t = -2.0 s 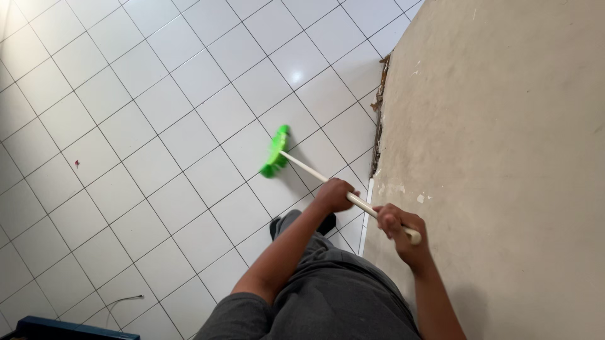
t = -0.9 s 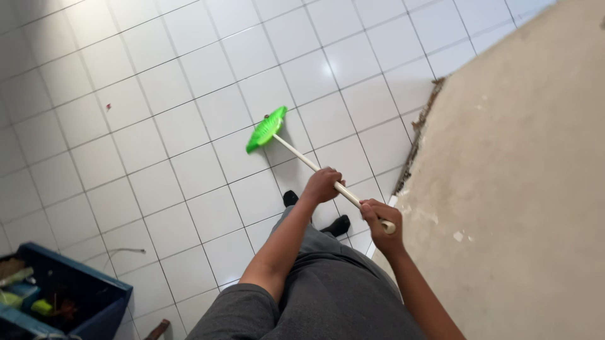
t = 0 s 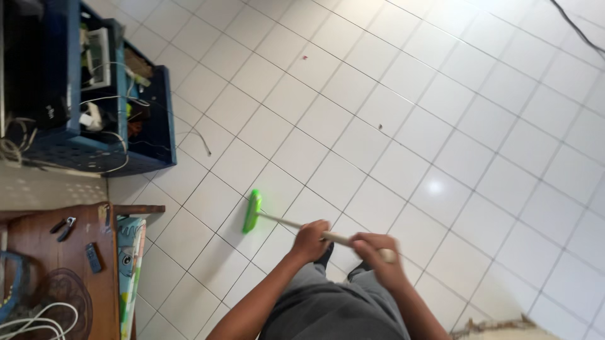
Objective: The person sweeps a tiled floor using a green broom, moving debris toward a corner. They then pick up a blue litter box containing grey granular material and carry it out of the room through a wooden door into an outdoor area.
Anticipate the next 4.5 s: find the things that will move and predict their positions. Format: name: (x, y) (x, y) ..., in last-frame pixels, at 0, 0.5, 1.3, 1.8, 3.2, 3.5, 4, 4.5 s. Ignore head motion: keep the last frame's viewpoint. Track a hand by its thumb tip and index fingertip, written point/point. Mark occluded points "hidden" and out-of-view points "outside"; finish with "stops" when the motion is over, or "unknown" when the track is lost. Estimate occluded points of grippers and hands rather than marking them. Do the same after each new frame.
green broom with white handle: (285, 222) (352, 169) (334, 114) (273, 95) (336, 48) (396, 15) outside outside
left hand: (331, 236)/(325, 234) (398, 192)/(393, 190) (394, 123)/(386, 126) (319, 122)/(324, 114) (372, 80)/(360, 87) (423, 52)/(410, 61) (331, 30)/(325, 37) (339, 11)/(337, 11)
right hand: (359, 241)/(355, 251) (421, 202)/(443, 216) (450, 110)/(466, 117) (332, 89)/(349, 96) (383, 58)/(404, 57) (425, 20)/(455, 12) outside outside

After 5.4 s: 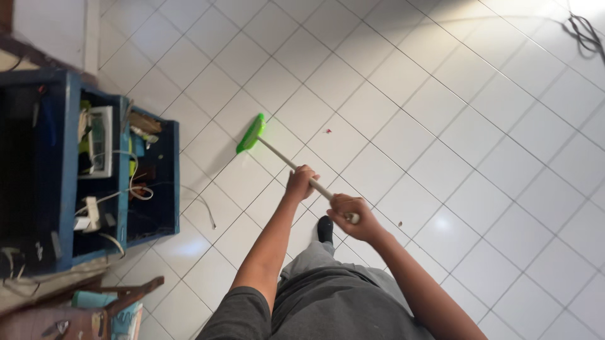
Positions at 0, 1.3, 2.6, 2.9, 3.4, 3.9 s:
green broom with white handle: (282, 157) (400, 244) (313, 246) (240, 237) (180, 137) (221, 63)
left hand: (318, 176)/(313, 182) (409, 267)/(411, 264) (378, 259)/(365, 258) (306, 214)/(298, 234) (238, 141)/(232, 151) (278, 81)/(273, 89)
right hand: (328, 214)/(341, 220) outside (433, 304)/(457, 317) (330, 253)/(356, 256) (236, 161)/(254, 161) (260, 67)/(274, 62)

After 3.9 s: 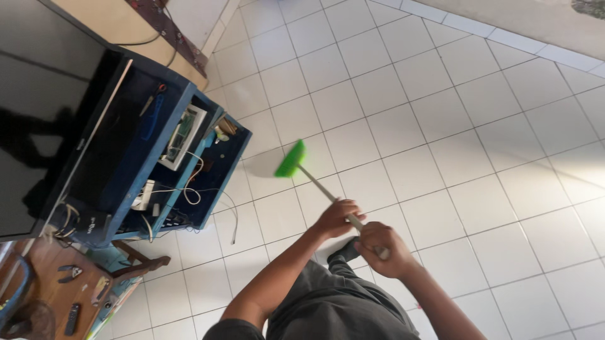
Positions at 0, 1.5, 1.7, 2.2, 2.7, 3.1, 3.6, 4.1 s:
green broom with white handle: (321, 188) (376, 158) (361, 148) (241, 93) (185, 41) (179, 15) outside outside
left hand: (365, 217)/(355, 220) (403, 198)/(392, 199) (389, 189)/(372, 187) (293, 130)/(281, 134) (243, 79)/(231, 84) (224, 50)/(218, 52) (274, 20)/(261, 35) outside
right hand: (358, 246)/(375, 254) (357, 197)/(368, 213) (335, 193)/(347, 210) (259, 131)/(268, 154) (209, 71)/(223, 88) (196, 32)/(208, 34) outside outside

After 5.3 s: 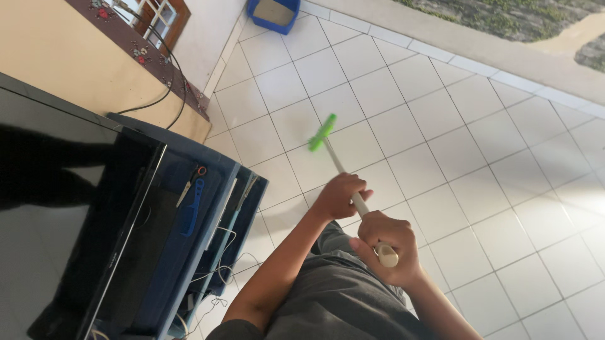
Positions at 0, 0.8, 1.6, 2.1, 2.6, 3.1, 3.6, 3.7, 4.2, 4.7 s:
green broom with white handle: (336, 160) (391, 185) (335, 104) (420, 89) (389, 30) (245, 27) (319, 9) outside (222, 3) outside
left hand: (370, 194)/(357, 198) (410, 224)/(401, 223) (357, 141)/(348, 146) (433, 136)/(424, 136) (425, 85)/(410, 91) (285, 69)/(280, 74) (358, 48)/(349, 57) (355, 37)/(345, 47) (278, 41)/(267, 45) (347, 43)/(336, 49)
right hand: (352, 238)/(374, 250) (404, 252)/(419, 267) (375, 150)/(387, 162) (441, 131)/(464, 138) (447, 50)/(470, 69) (283, 41)/(300, 41) (330, 7)/(345, 1) outside (263, 1)/(279, 6) (315, 4)/(334, 2)

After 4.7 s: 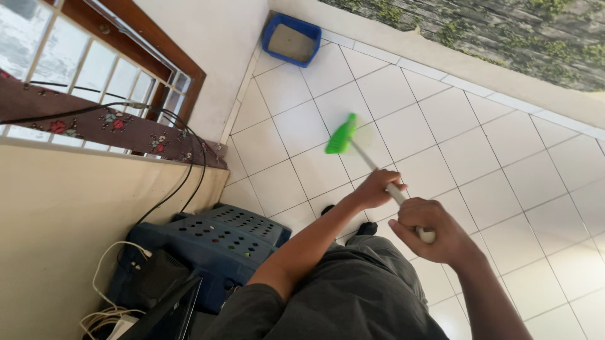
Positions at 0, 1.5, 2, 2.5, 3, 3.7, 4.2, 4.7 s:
green broom with white handle: (365, 158) (455, 194) (410, 162) (290, 59) (363, 51) (279, 32) (404, 68) (372, 45)
left hand: (406, 188)/(392, 190) (466, 236)/(449, 231) (460, 215)/(437, 204) (322, 98)/(313, 98) (395, 109)/(376, 108) (314, 78)/(301, 85) (415, 122)/(392, 125) (403, 116)/(385, 113)
right hand: (392, 224)/(419, 234) (458, 264)/(489, 284) (518, 266)/(555, 289) (315, 98)/(330, 105) (379, 80)/(397, 89) (307, 67)/(325, 77) (375, 90)/(393, 96) (441, 95)/(444, 119)

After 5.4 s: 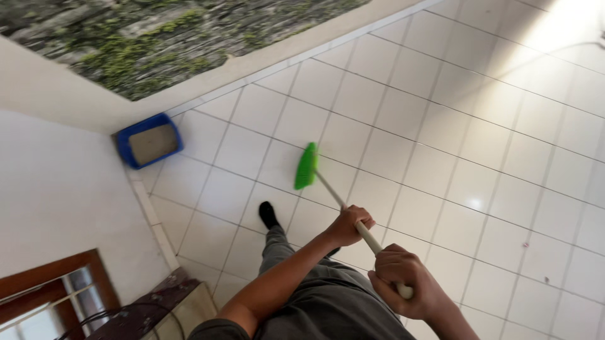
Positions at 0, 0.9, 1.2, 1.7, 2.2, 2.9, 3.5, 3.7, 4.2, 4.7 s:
green broom with white handle: (334, 194) (283, 224) (307, 223) (395, 217) (231, 210) (271, 141) (230, 120) (180, 129) (250, 92) (256, 56)
left hand: (373, 224)/(360, 229) (321, 226)/(308, 234) (343, 237)/(332, 243) (411, 245)/(391, 246) (291, 206)/(285, 219) (314, 176)/(304, 180) (298, 160)/(289, 156) (242, 145)/(236, 145) (302, 124)/(295, 128) (317, 101)/(304, 100)
right hand: (373, 274)/(398, 288) (350, 277)/(365, 285) (368, 297)/(388, 309) (388, 317)/(415, 331) (317, 239)/(326, 252) (269, 204)/(279, 220) (299, 139)/(317, 165) (233, 129)/(242, 144) (286, 124)/(302, 135) (292, 84)/(318, 103)

